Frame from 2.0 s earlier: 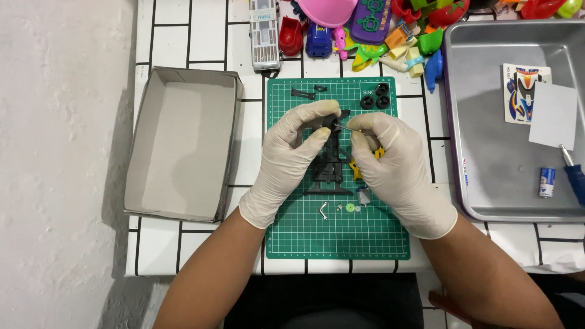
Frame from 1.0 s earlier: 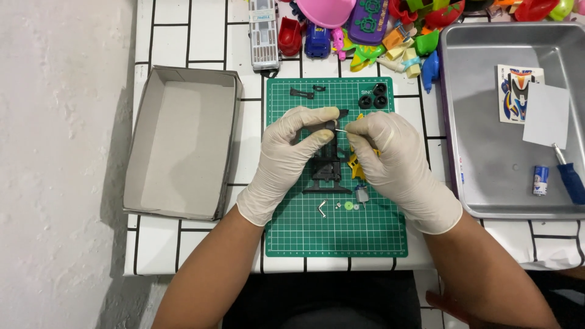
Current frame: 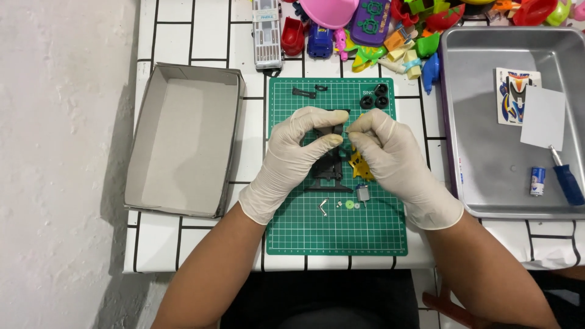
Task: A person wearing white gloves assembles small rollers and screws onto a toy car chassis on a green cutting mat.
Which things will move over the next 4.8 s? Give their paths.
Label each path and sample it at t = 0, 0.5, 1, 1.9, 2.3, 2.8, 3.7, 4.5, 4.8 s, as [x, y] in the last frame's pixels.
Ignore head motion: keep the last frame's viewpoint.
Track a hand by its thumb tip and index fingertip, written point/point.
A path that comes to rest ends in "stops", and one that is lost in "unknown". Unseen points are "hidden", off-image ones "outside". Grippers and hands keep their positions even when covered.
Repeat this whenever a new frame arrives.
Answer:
black toy wheel: [336, 129] [323, 121] [325, 117] [321, 115] [329, 118] [340, 123] [340, 132] [339, 134] [336, 129]
left hand: [347, 137]/[344, 112] [332, 119]/[330, 105] [336, 123]/[331, 99] [331, 120]/[325, 96] [336, 128]/[329, 100] [339, 130]/[336, 118] [339, 132]/[339, 125] [337, 132]/[338, 128] [341, 133]/[339, 109]
right hand: [356, 135]/[349, 134] [352, 129]/[352, 123] [351, 126]/[353, 120] [354, 124]/[354, 125] [344, 132]/[346, 118] [354, 130]/[352, 127] [353, 134]/[351, 132] [351, 135]/[348, 135] [351, 130]/[349, 127]

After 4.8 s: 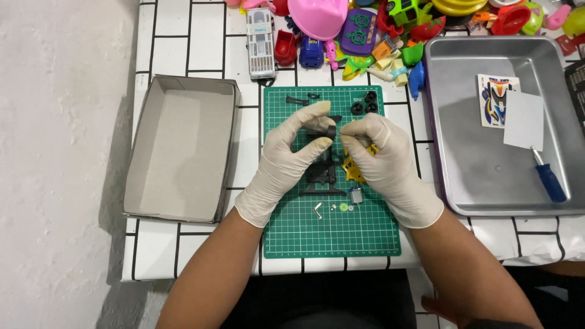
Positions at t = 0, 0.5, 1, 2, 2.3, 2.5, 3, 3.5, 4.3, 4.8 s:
black toy wheel: [328, 133] [320, 123] [365, 77] [354, 97] stops
thin metal axle: [341, 134] [346, 124] [377, 70] [361, 83] [363, 83] [362, 91] stops
left hand: [333, 136]/[331, 114] [327, 130]/[321, 104] [286, 127]/[272, 84] [282, 125]/[269, 85] [283, 126]/[270, 84] [279, 129]/[261, 80] [214, 139]/[261, 58] [205, 180]/[249, 91] outside/[302, 198] outside/[309, 208]
right hand: [343, 134]/[341, 131] [356, 122]/[357, 114] [385, 68]/[384, 62] [363, 83]/[360, 79] [370, 81]/[363, 71] [384, 77]/[380, 56] [298, 241]/[304, 232] [284, 309]/[287, 309] [320, 275]/[331, 262] outside/[320, 318]

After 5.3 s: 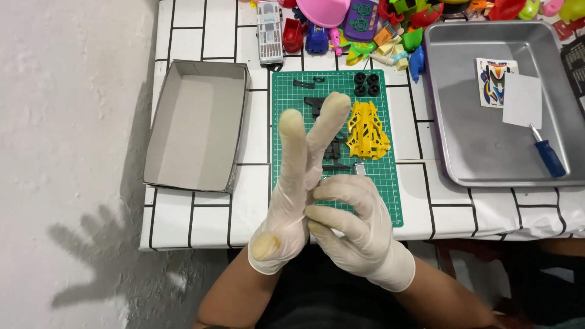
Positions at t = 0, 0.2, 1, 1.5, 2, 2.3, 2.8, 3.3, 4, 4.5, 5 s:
left hand: [261, 252]/[302, 119] [293, 240]/[322, 118] [282, 249]/[291, 111] [314, 245]/[346, 122] [394, 217]/[385, 185] [409, 215]/[409, 201] [418, 249]/[425, 237] [413, 228]/[421, 217] [431, 273]/[422, 218] [418, 251]/[421, 247] [418, 246]/[428, 239]
right hand: [316, 219]/[317, 207] [320, 216]/[327, 197] [323, 222]/[315, 219] [325, 223]/[323, 222] [488, 148]/[418, 79] [495, 149]/[423, 75] [461, 134]/[421, 78] [496, 141]/[447, 78] [573, 182]/[490, 76] [565, 157]/[511, 72] [563, 147]/[527, 66]

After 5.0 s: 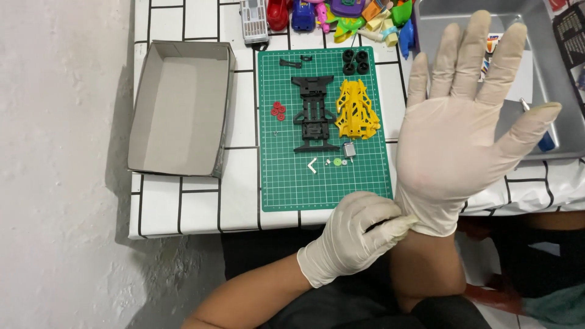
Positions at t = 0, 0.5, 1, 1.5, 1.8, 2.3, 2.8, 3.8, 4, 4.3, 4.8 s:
left hand: [406, 224]/[415, 216] [237, 122]/[286, 45] [174, 68]/outside [176, 57]/outside [178, 46]/[255, 25] [287, 62]/[270, 99] [272, 67]/[263, 97] [282, 48]/[285, 37] [293, 57]/[294, 46] [300, 66]/[303, 57] [294, 61]/[300, 56]
right hand: [550, 115]/[515, 32] [428, 65]/[415, 10] [273, 192]/[272, 187] [267, 199]/[262, 198] [282, 183]/[277, 159] [393, 51]/[383, 79] [390, 59]/[388, 88] [371, 56]/[356, 55] [359, 62]/[350, 65] [354, 67]/[345, 69] [358, 64]/[349, 64]

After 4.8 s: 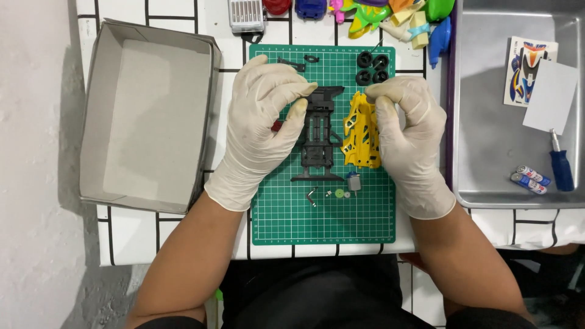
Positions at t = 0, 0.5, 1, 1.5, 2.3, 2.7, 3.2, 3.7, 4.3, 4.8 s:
small silver motor with blue cap: [354, 182] [354, 182] [354, 182] [356, 181] [367, 172] [363, 175] [358, 182] [357, 186] [356, 186] [353, 188]
left hand: [301, 94]/[310, 87] [305, 99]/[315, 93] [318, 109]/[328, 102] [320, 111]/[333, 108] [368, 186]/[360, 159] [364, 182]/[356, 170] [363, 199]/[357, 181] [358, 202]/[351, 183] [356, 200]/[351, 179] [353, 198]/[349, 174]
right hand: [383, 96]/[371, 95] [369, 154]/[360, 146] [357, 191]/[354, 175] [355, 187]/[354, 171] [365, 176]/[372, 166] [379, 185]/[378, 160] [366, 182]/[356, 191] [363, 190]/[353, 195] [362, 189]/[354, 193] [356, 187]/[352, 195]

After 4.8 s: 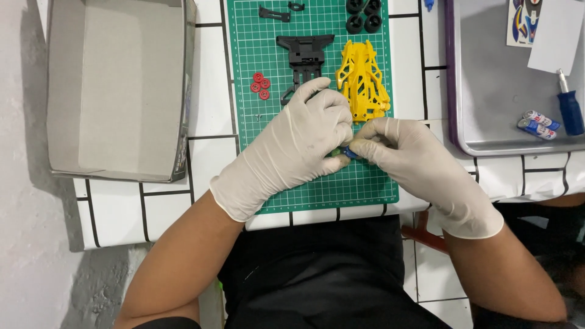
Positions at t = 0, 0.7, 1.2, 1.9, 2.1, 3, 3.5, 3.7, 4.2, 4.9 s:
small silver motor with blue cap: [349, 152] [350, 155] [347, 156] [346, 155] [347, 156] [313, 39] [311, 53] [307, 53] [311, 58] [310, 57]
left hand: [350, 159]/[344, 133] [351, 153]/[344, 138] [346, 159]/[344, 140] [362, 161]/[358, 134] [354, 165]/[346, 145] [324, 37]/[334, 42] [324, 55]/[324, 50] [322, 55]/[318, 51] [326, 61]/[321, 51] [324, 60]/[319, 49]
right hand: [352, 145]/[348, 155] [350, 148]/[352, 163] [350, 150]/[354, 157] [349, 149]/[356, 157] [349, 148]/[355, 158] [322, 70]/[342, 32] [318, 84]/[338, 71] [317, 81]/[337, 55] [321, 83]/[339, 54] [323, 79]/[341, 49]

